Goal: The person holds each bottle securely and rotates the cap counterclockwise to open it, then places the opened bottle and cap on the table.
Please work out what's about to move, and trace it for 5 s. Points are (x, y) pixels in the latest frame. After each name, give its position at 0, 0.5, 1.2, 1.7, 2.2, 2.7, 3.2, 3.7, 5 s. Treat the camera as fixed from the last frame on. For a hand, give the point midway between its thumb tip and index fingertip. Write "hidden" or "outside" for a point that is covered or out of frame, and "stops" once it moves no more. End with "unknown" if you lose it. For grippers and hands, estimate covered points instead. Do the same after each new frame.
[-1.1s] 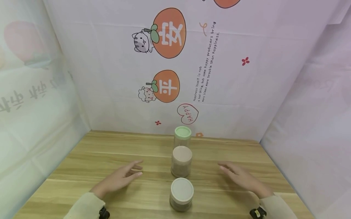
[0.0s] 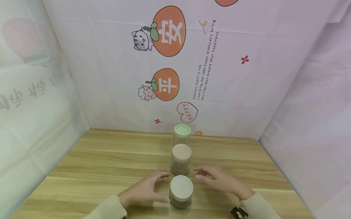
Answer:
left hand: (173, 186) (183, 190) (186, 191) stops
right hand: (199, 174) (195, 175) (183, 183) (179, 189) (180, 189) (180, 193) (179, 191) (186, 188) (181, 189)

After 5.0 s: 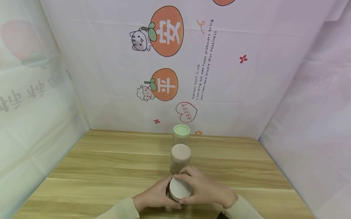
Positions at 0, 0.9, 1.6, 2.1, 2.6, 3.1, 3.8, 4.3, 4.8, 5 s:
right hand: (180, 189) (181, 188) (184, 188) (183, 187) (186, 187) (182, 189) (185, 188) stops

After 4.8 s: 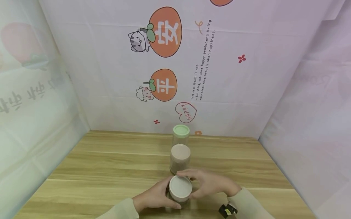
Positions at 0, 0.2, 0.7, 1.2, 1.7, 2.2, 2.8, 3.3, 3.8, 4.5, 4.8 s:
right hand: (186, 186) (185, 187) (183, 185) (183, 186) (183, 185) (185, 186) (182, 184) (181, 186) (183, 185) (178, 186) (177, 187)

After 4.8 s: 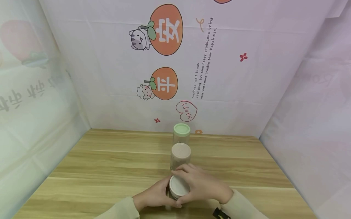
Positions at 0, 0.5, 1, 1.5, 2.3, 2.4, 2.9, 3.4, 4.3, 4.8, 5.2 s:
white jar lid: (180, 186) (180, 186) (180, 183) (183, 180) (191, 177) (193, 177) (202, 180) (205, 183) (210, 193) (212, 196) (212, 196)
right hand: (178, 186) (177, 186) (178, 183) (181, 180) (191, 177) (193, 177) (202, 179) (207, 182) (213, 192) (215, 196) (215, 197)

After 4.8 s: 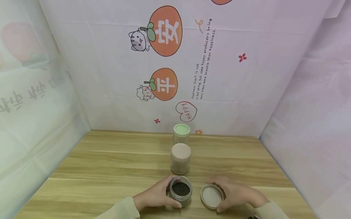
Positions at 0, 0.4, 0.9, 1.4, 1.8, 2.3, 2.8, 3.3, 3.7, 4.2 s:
left hand: (185, 191) (185, 191) (185, 190) (180, 187) (174, 177) (173, 159) (181, 155) (184, 155) stops
right hand: (215, 196) (215, 197) (214, 192) (212, 182) (210, 179) (208, 176) (208, 176) (206, 175) (200, 165) (188, 150)

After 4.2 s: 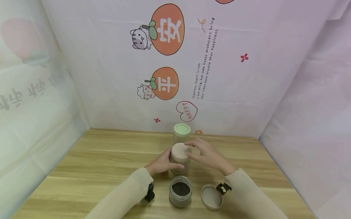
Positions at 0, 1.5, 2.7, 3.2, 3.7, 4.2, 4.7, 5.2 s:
right hand: (189, 150) (180, 151) (178, 149) (180, 150) (181, 150) (182, 152) (180, 153) (180, 149)

